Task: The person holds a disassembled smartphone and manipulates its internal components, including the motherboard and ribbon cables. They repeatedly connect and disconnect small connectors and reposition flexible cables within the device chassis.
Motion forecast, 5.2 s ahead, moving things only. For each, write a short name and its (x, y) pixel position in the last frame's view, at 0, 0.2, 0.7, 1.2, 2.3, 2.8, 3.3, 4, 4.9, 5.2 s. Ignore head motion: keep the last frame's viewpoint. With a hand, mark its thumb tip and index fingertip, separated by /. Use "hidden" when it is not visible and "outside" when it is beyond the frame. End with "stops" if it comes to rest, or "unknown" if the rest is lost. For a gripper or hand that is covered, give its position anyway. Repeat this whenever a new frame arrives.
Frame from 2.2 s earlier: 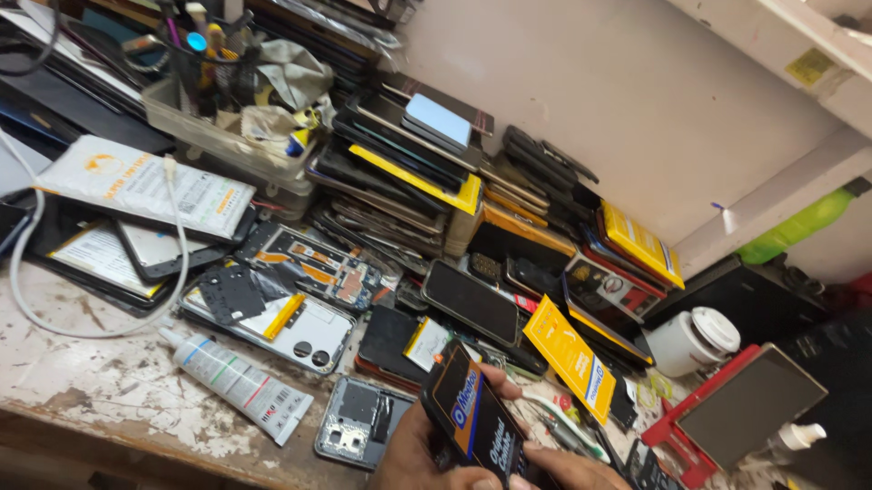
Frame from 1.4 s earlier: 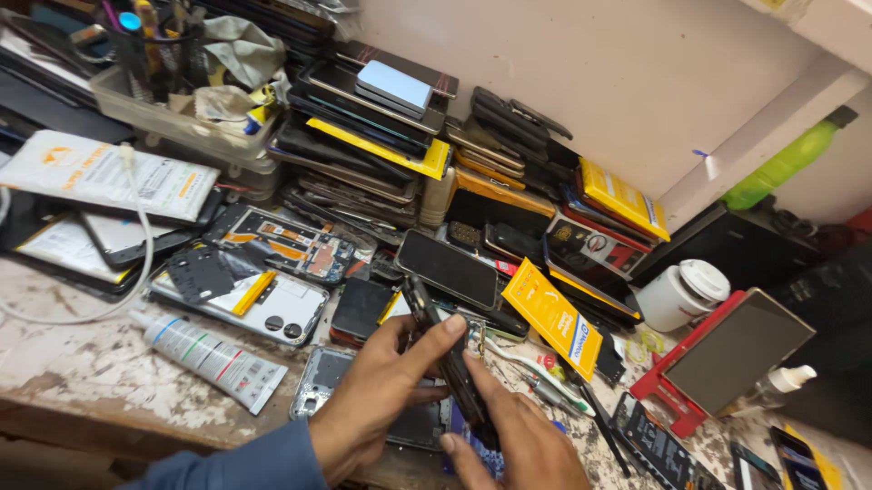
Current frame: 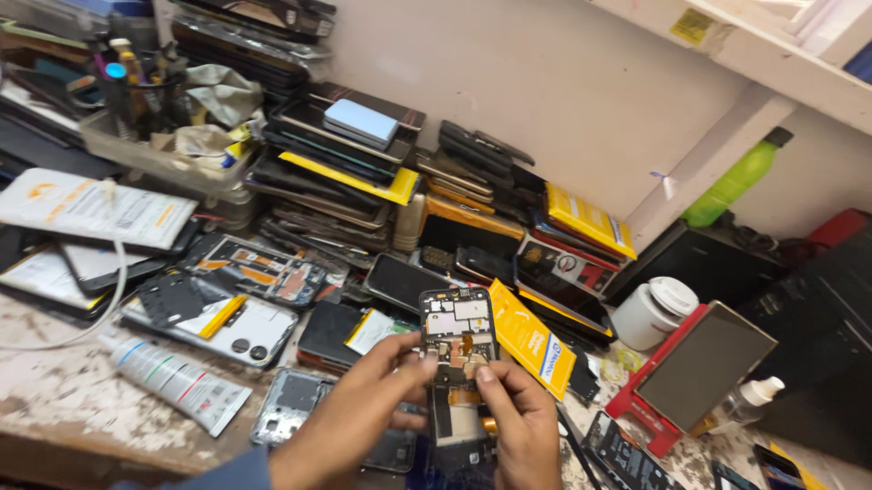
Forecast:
black smartphone chassis with screen: (459, 388) (460, 392) (447, 408) (429, 430) (407, 420) (441, 487) (438, 488) (444, 485) outside outside
small motherboard with copper patches: (455, 362) (455, 373) (442, 394) (482, 388) outside (476, 429) (467, 437) (470, 447) (455, 444) (454, 447)
left hand: (417, 363)/(432, 343) (419, 407)/(429, 353) (418, 418)/(405, 337) (406, 424)/(418, 403) (398, 411)/(388, 354) outside/(430, 427) outside/(432, 421) (430, 447)/(442, 419) (425, 444)/(435, 426) (416, 448)/(430, 428)
right hand: (479, 374)/(469, 374) (489, 393)/(476, 391) (476, 411)/(462, 411) (511, 412)/(505, 401) outside/(600, 484) (505, 446)/(516, 431) (502, 452)/(495, 436) (514, 463)/(499, 435) (494, 460)/(484, 432) (473, 458)/(475, 424)

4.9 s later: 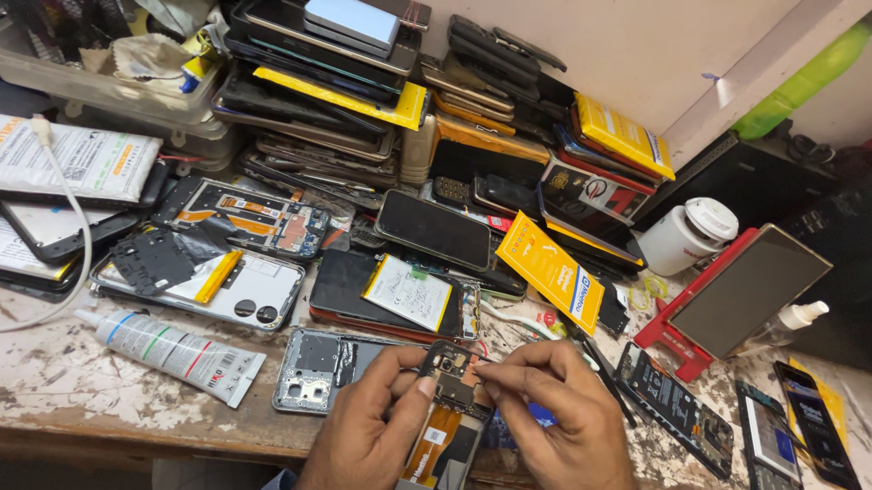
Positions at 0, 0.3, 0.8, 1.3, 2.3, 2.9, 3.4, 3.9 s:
black smartphone chassis with screen: (441, 427) (442, 434) (453, 448) (463, 455) (463, 436) (468, 437) (481, 445) (484, 447)
small motherboard with copper patches: (459, 381) (458, 384) (470, 403) (478, 408) (477, 384) (488, 385) (498, 394) (499, 397)
left hand: (427, 384)/(437, 363) (418, 388)/(431, 366) (433, 413)/(436, 388) (448, 415)/(449, 389) (431, 392)/(437, 377) (443, 400)/(447, 377) (458, 423)/(462, 374) (462, 439)/(468, 371)
right hand: (501, 394)/(490, 368) (478, 394)/(479, 358) (460, 389)/(458, 371) (464, 392)/(465, 378) (517, 419)/(536, 380) (532, 399)/(545, 375) (544, 390)/(555, 380) (550, 400)/(548, 385)

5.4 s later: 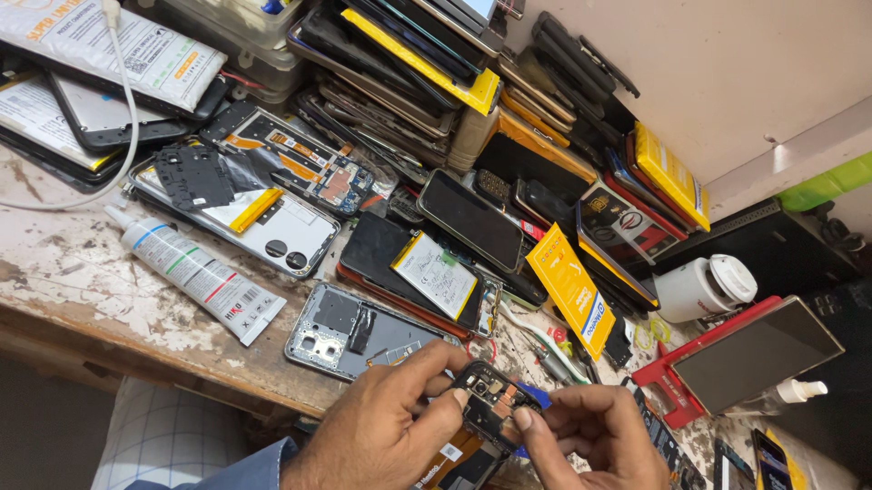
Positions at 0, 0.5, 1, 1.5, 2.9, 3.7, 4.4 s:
black smartphone chassis with screen: (467, 441) (462, 442) (466, 465) (462, 462) (446, 443) (460, 441) (471, 442)
small motherboard with copper patches: (492, 402) (488, 403) (480, 419) (479, 417) (468, 397) (486, 398) (496, 401)
left hand: (458, 399)/(467, 378) (454, 399)/(463, 380) (456, 431)/(464, 402) (456, 425)/(456, 402) (431, 413)/(439, 339) (454, 414)/(484, 344) (460, 429)/(489, 342)
right hand: (531, 411)/(557, 397) (522, 409)/(530, 370) (496, 412)/(489, 399) (500, 418)/(486, 391) (501, 430)/(522, 407) (519, 447)/(526, 398) (519, 461)/(511, 423)

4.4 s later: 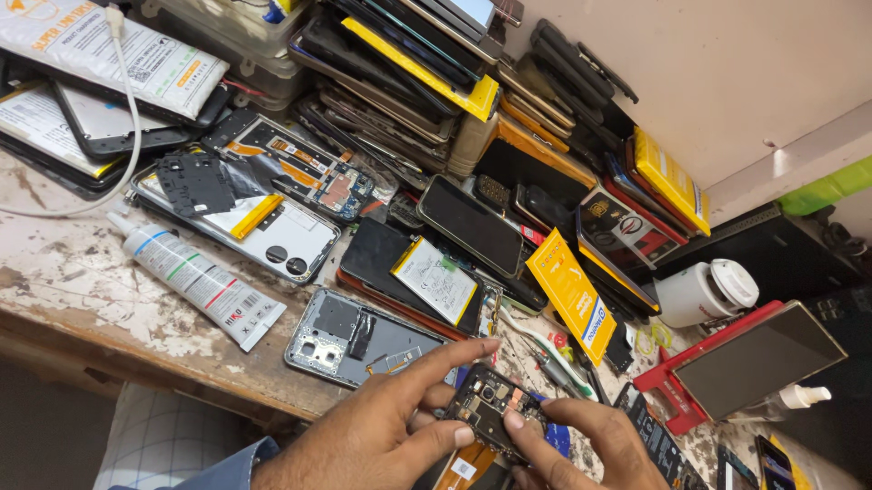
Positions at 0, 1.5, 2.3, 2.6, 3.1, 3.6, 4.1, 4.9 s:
black smartphone chassis with screen: (471, 446) (474, 446) (476, 454) (473, 455) (475, 455) (473, 452) (466, 460) (458, 481)
small motherboard with copper patches: (496, 406) (497, 413) (498, 415) (498, 417) (499, 418) (497, 414) (491, 421) (472, 442)
left hand: (460, 434)/(489, 346) (451, 437)/(483, 352) (440, 445)/(488, 354) (441, 445)/(487, 356) (449, 441)/(493, 352) (458, 418)/(493, 359) (456, 415)/(485, 378) (451, 453)/(471, 369)
right hand: (520, 467)/(511, 428) (506, 443)/(508, 435) (517, 470)/(507, 436) (522, 479)/(513, 438) (520, 472)/(507, 436) (515, 470)/(502, 435) (506, 457)/(495, 445) (483, 443)/(480, 416)

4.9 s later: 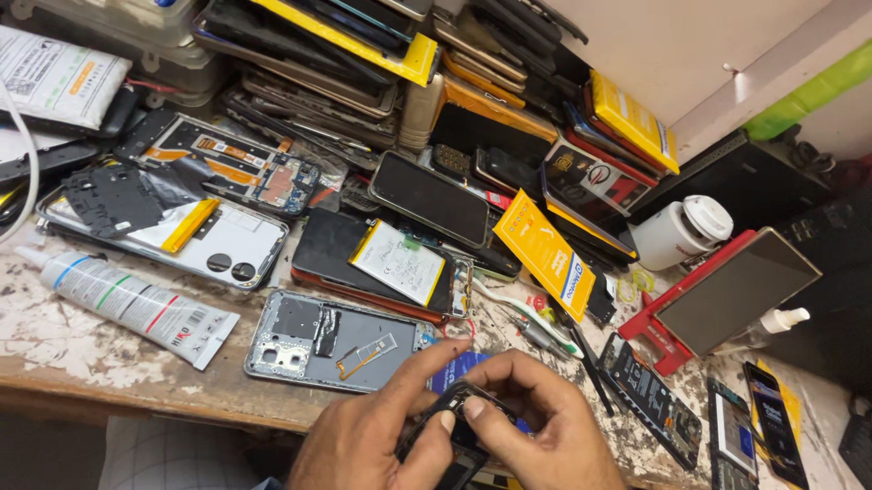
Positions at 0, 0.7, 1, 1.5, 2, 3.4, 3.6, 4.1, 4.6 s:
black smartphone chassis with screen: (452, 452) (454, 461) (448, 458) (426, 457) (425, 457) (416, 437) (415, 431) (419, 427) (432, 419)
small motherboard with copper patches: (462, 412) (460, 423) (453, 422) (435, 421) (431, 427) (425, 392) (427, 386) (431, 381) (437, 405)
left hand: (441, 426)/(451, 342) (440, 444)/(459, 354) (434, 441)/(447, 356) (408, 437)/(414, 364) (407, 437)/(417, 367) (394, 414)/(402, 342) (393, 411)/(400, 337) (393, 411)/(403, 338) (389, 425)/(402, 380)
right hand: (475, 411)/(470, 385) (474, 420)/(476, 402) (461, 417)/(466, 375) (454, 420)/(454, 356) (442, 427)/(449, 364) (466, 421)/(482, 383) (465, 422)/(479, 384) (466, 426)/(486, 383) (492, 429)/(496, 410)

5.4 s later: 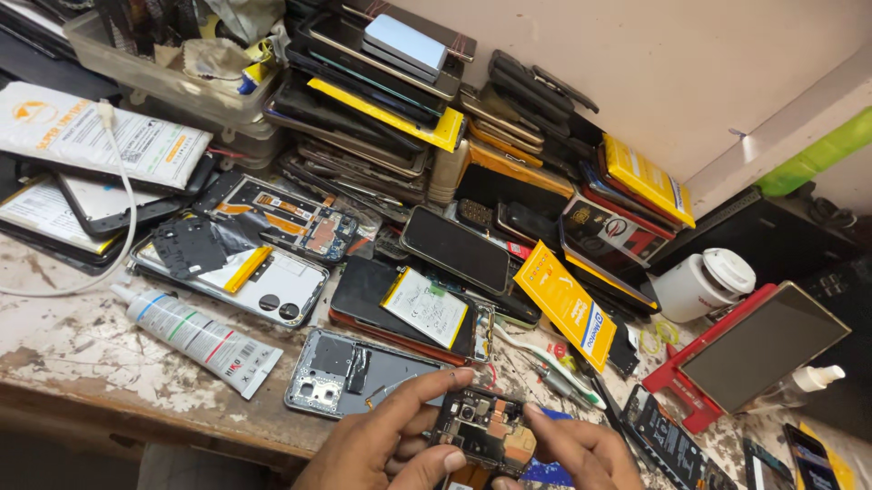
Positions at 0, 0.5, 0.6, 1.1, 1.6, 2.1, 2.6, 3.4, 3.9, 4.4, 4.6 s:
black smartphone chassis with screen: (471, 459) (484, 457) (484, 454) (484, 462) (480, 479) outside (444, 466) (466, 463) (464, 457) stops
small motherboard with copper patches: (485, 429) (493, 430) (493, 430) (492, 430) (495, 440) (472, 438) (441, 404) (457, 405) stops
left hand: (457, 445)/(461, 370) (464, 454)/(469, 374) (464, 454)/(469, 373) (455, 441)/(463, 378) (458, 452)/(471, 389) (449, 451)/(458, 412) (428, 419)/(421, 385) (444, 424)/(431, 392) (445, 416)/(430, 393) stops
right hand: (515, 468)/(530, 411) (539, 464)/(532, 420) (532, 467)/(528, 422) (511, 470)/(538, 397) (513, 454)/(519, 409) (500, 462)/(497, 414) (487, 469)/(520, 440) (481, 467)/(514, 452) (459, 476)/(494, 452) (473, 482)/(489, 442) (476, 481)/(490, 444)

